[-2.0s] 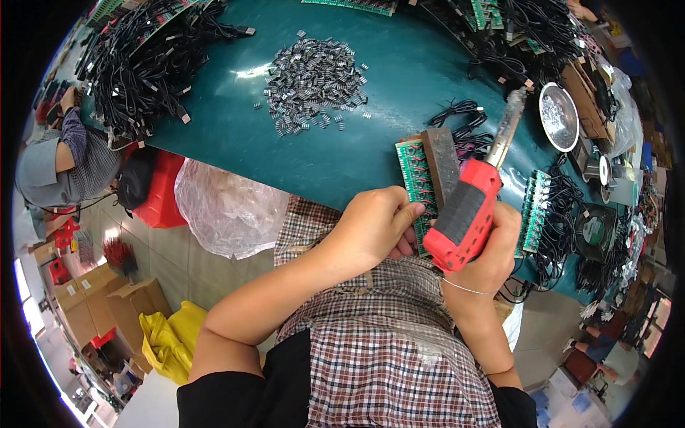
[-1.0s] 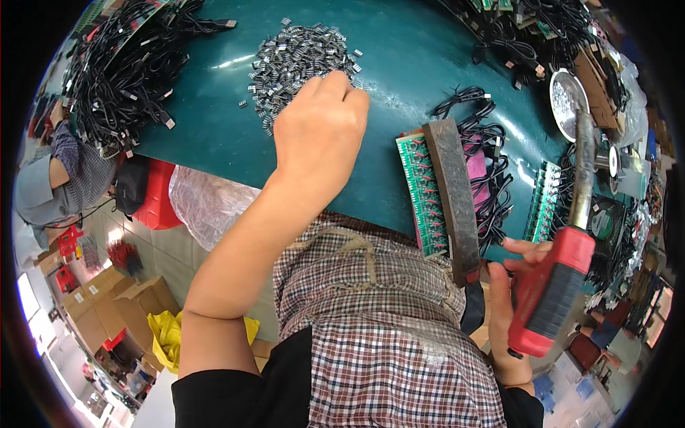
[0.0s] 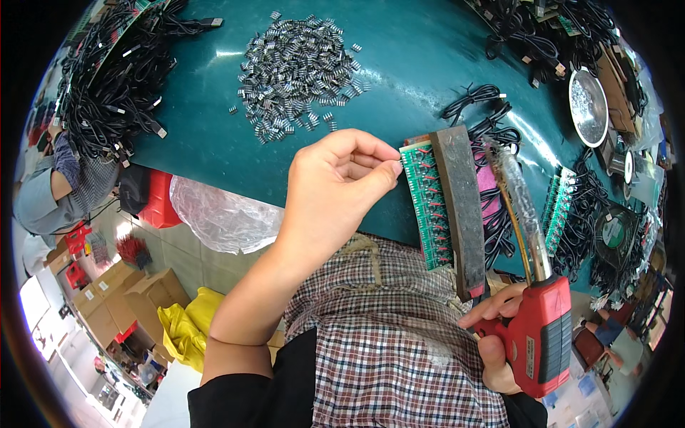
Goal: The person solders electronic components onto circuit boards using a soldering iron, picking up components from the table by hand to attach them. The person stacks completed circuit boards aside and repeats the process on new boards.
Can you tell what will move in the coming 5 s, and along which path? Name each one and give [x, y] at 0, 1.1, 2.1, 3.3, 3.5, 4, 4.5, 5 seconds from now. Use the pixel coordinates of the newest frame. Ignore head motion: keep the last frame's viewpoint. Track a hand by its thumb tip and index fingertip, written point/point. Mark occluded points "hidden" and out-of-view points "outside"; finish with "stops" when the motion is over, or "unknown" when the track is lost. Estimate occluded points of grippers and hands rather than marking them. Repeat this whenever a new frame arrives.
red soldering gun: [542, 294] [512, 269] [511, 272] [509, 276] [506, 276] [521, 276] stops
left hand: [395, 164]/[393, 157] [397, 162]/[385, 150] [395, 162]/[381, 144] [399, 162]/[385, 147] [397, 162]/[384, 146] [383, 151]/[372, 142] [338, 112]/[328, 108] [337, 120]/[327, 111]
right hand: [466, 354]/[496, 308] [464, 322]/[474, 297] [463, 326]/[472, 305] [463, 330]/[470, 312] [460, 331]/[467, 316] [471, 329]/[476, 321] [475, 324]/[488, 308] [474, 324]/[490, 309]

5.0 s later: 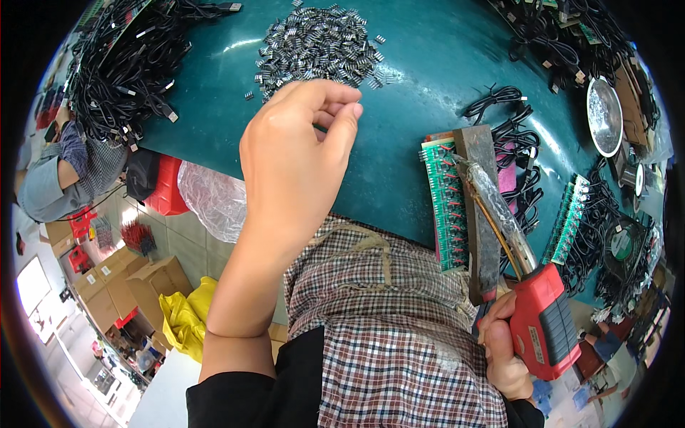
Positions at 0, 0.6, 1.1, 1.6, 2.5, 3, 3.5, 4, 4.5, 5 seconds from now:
red soldering gun: [536, 282] [533, 285] [523, 285] [518, 280] [518, 278] [515, 278] [514, 282] [514, 285] [527, 286] [528, 284]
small black metal-pinned component: [359, 102] [422, 167] [421, 166] hidden hidden hidden hidden hidden [425, 168] [424, 168]
left hand: [357, 111]/[347, 101] [418, 170]/[412, 161] [413, 168]/[403, 154] stops
right hand: [483, 328]/[499, 314] [479, 332]/[485, 320] [471, 335]/[481, 318] [467, 331]/[476, 313] [468, 328]/[476, 310] [467, 329]/[475, 314] [467, 330]/[475, 316] [467, 332]/[474, 318] [475, 327]/[482, 313] [475, 327]/[484, 309]

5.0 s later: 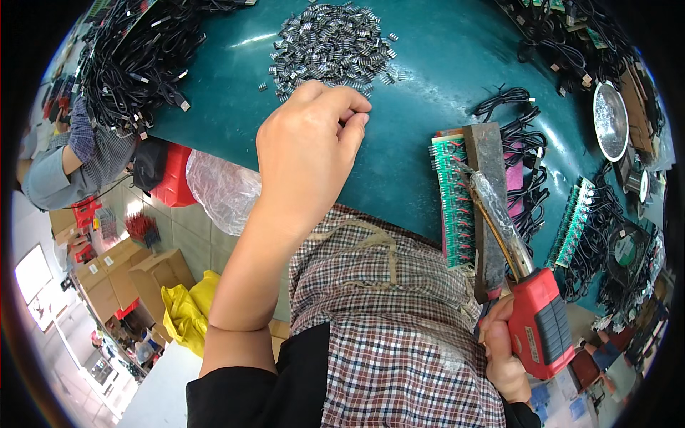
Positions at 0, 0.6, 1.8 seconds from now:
small black metal-pinned component: [367, 112] [410, 158] [433, 176]
left hand: [356, 117]/[357, 107] [406, 150]/[404, 150] [420, 177]/[412, 157]

